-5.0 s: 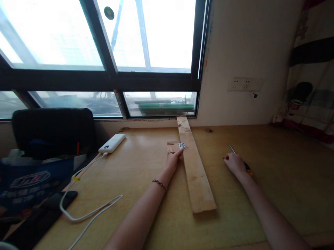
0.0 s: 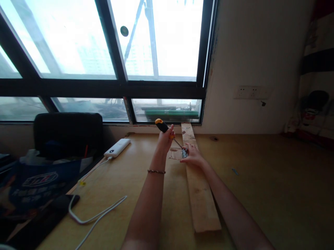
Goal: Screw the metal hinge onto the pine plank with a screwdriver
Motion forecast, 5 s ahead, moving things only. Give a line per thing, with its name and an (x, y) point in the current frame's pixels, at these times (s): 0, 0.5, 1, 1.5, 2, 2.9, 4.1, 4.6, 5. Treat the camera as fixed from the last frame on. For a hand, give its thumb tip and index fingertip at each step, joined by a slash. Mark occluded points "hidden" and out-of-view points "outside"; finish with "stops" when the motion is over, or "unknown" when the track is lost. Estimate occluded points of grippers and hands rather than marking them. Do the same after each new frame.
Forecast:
black and yellow screwdriver: (168, 132) (171, 131) (175, 131) (176, 129) (179, 130) (178, 130) (178, 129) (168, 127) (168, 126)
left hand: (173, 126)/(170, 131) (179, 127)/(176, 131) (184, 136)/(179, 133) (184, 134)/(178, 128) (185, 136)/(179, 130) (185, 134)/(178, 132) (183, 134)/(178, 131) (176, 129)/(170, 124) (175, 129)/(169, 124)

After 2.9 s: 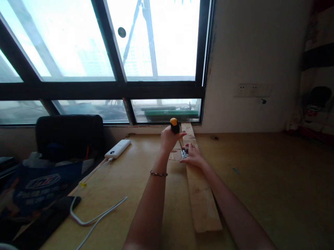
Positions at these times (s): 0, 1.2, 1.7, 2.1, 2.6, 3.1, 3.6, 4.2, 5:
black and yellow screwdriver: (177, 130) (177, 129) (167, 127) (167, 126) (170, 126) (172, 127) (174, 127) (180, 128) (179, 128)
left hand: (185, 134)/(177, 132) (183, 134)/(177, 131) (175, 129)/(169, 124) (174, 129)/(168, 124) (177, 129)/(171, 124) (179, 131)/(174, 125) (180, 131)/(175, 125) (184, 133)/(181, 127) (186, 133)/(177, 122)
right hand: (181, 162)/(184, 147) (181, 162)/(184, 147) (180, 162)/(183, 148) (181, 163)/(183, 145) (186, 158)/(187, 143) stops

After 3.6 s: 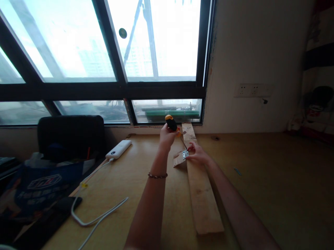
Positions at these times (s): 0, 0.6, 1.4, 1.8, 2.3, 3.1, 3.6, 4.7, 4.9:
black and yellow screwdriver: (174, 128) (181, 128) (180, 129) (182, 129) (184, 130) (187, 130) (187, 130) (167, 175) (163, 178)
left hand: (180, 132)/(176, 126) (185, 133)/(182, 128) (187, 133)/(177, 122) (186, 135)/(183, 124) (190, 136)/(184, 127) (191, 136)/(189, 130) (190, 137)/(189, 127) (166, 171)/(173, 169) (162, 176)/(167, 177)

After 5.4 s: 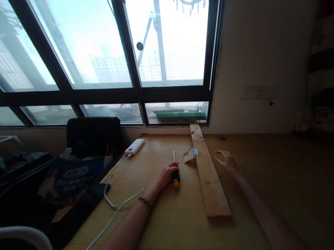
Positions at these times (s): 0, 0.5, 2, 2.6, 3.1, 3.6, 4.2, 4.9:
small dark screw: hidden hidden (215, 160) (195, 151) (195, 152) hidden hidden hidden
small dark screw: hidden hidden (242, 169) (242, 169) (242, 169) (242, 169) (238, 168) (197, 150)
left hand: (175, 172)/(181, 173) (172, 168)/(176, 169) (192, 154)/(192, 153) (194, 155)/(192, 154) stops
right hand: (216, 158)/(216, 152) (237, 165)/(236, 162) (217, 161)/(216, 159) (194, 152)/(194, 151) (195, 153)/(194, 152) (196, 153)/(195, 150) (240, 169)/(236, 166) (198, 150)/(198, 151)

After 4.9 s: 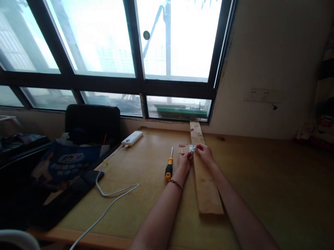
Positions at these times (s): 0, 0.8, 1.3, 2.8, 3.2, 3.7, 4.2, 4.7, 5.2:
black and yellow screwdriver: (170, 167) (170, 167) (170, 167) (171, 166) (160, 125) (175, 131) (175, 132) (180, 132) (184, 130)
left hand: (192, 152)/(189, 150) (192, 152)/(189, 150) (191, 152)/(189, 150) (170, 164)/(176, 161) (167, 121)/(163, 123) (181, 124)/(177, 128) (182, 127)/(178, 129) (189, 129)/(185, 130) (192, 132)/(187, 132)
right hand: (196, 148)/(195, 148) (195, 151)/(195, 149) (191, 155)/(191, 140) stops

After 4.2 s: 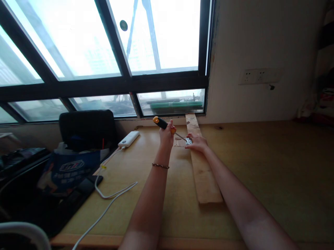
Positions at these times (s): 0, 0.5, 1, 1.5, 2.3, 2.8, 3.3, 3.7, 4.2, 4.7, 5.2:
black and yellow screwdriver: (167, 127) (172, 126) (176, 125) (172, 125) (180, 126) (172, 122) (179, 125) (185, 124) (177, 121) (171, 118) (176, 123)
left hand: (173, 121)/(170, 124) (180, 123)/(176, 124) (184, 125)/(179, 125) (178, 121)/(174, 123) (188, 127)/(184, 127) (181, 122)/(177, 122) (186, 125)/(182, 125) (192, 131)/(185, 127) (183, 126)/(178, 121) (177, 122)/(171, 117) (180, 126)/(176, 121)
right hand: (186, 148)/(188, 135) (186, 148)/(188, 136) (186, 148)/(188, 135) (186, 148)/(188, 136) (186, 148)/(188, 135) (186, 148)/(188, 136) (185, 148)/(188, 136) (186, 147)/(188, 136) (185, 148)/(188, 135) (185, 148)/(188, 135) (192, 145)/(192, 134)

